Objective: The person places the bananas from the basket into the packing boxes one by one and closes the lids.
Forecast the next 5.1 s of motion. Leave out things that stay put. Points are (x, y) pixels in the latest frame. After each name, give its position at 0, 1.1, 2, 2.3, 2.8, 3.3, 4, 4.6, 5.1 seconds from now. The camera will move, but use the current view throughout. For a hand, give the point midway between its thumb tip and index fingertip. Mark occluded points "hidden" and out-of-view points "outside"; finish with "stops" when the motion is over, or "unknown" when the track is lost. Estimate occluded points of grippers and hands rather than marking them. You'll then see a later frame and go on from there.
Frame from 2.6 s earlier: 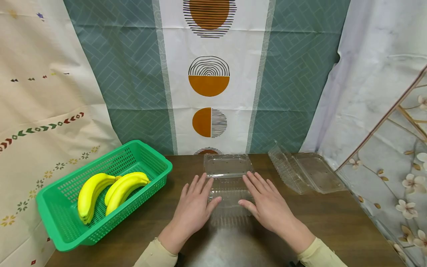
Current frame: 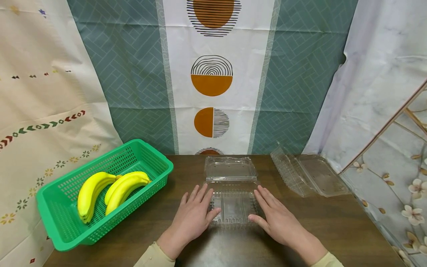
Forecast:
clear plastic clamshell box: (232, 192) (224, 190) (215, 189) (213, 188) (209, 187) (206, 187) stops
left hand: (214, 200) (205, 198) (196, 197) (194, 200) (190, 199) stops
right hand: (251, 204) (241, 199) unknown

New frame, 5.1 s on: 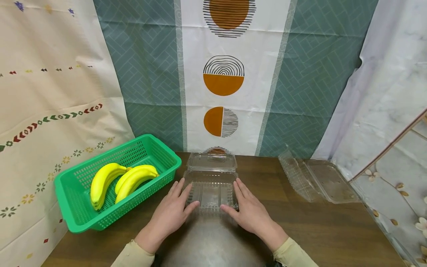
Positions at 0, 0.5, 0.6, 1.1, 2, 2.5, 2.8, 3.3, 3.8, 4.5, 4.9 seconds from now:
left hand: (192, 195) (192, 195) (192, 195) (192, 195) (194, 194) (191, 191) (187, 187) (179, 182) (170, 179) (162, 174) (155, 172)

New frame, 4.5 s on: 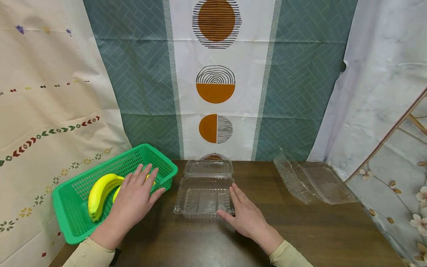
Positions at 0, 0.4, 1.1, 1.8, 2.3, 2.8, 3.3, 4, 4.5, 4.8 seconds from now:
yellow banana bunch: (118, 192) (118, 192) (118, 192) (118, 192) (118, 192) (118, 192) (118, 192) (118, 192) (118, 192) (136, 185)
left hand: (158, 181) (151, 179) (144, 178) (136, 179) (133, 178) (130, 178) (129, 180) (129, 182) stops

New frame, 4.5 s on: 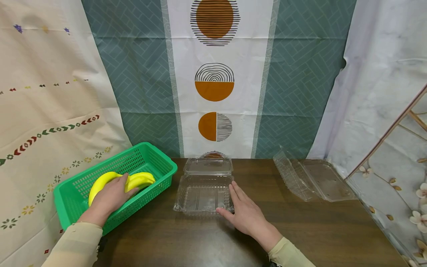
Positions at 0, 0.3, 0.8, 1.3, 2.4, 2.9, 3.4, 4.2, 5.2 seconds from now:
yellow banana bunch: (133, 182) (133, 183) (132, 184) (132, 184) (131, 183) (130, 180) (127, 178) (127, 172) (132, 159)
left hand: (129, 182) (129, 183) (128, 185) (128, 187) (127, 183) (125, 180) (122, 179) (121, 173) (127, 161)

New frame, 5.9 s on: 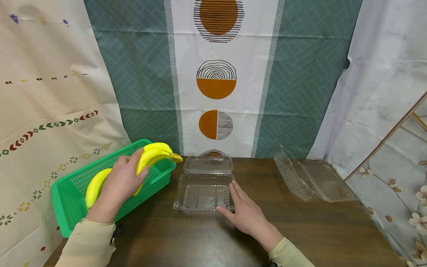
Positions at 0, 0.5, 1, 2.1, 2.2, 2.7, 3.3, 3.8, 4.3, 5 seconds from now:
yellow banana bunch: (147, 156) (152, 156) (158, 156) (174, 160) (175, 160) (182, 161) (189, 164) (195, 167) (198, 171) (200, 174)
left hand: (142, 158) (147, 157) (153, 158) (168, 163) (169, 164) (173, 165) (181, 168) (188, 171) (191, 174) (193, 176)

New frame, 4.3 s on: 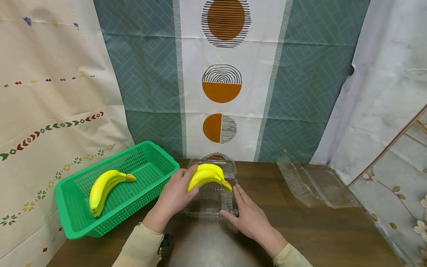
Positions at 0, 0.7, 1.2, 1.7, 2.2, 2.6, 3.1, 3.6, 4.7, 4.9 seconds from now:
yellow banana bunch: (203, 174) (204, 176) (206, 177) (208, 179) (210, 183) (211, 184) (212, 186) stops
left hand: (195, 177) (197, 179) (199, 179) (201, 181) (204, 184) (205, 185) (206, 186) (206, 188) (208, 190) (209, 190)

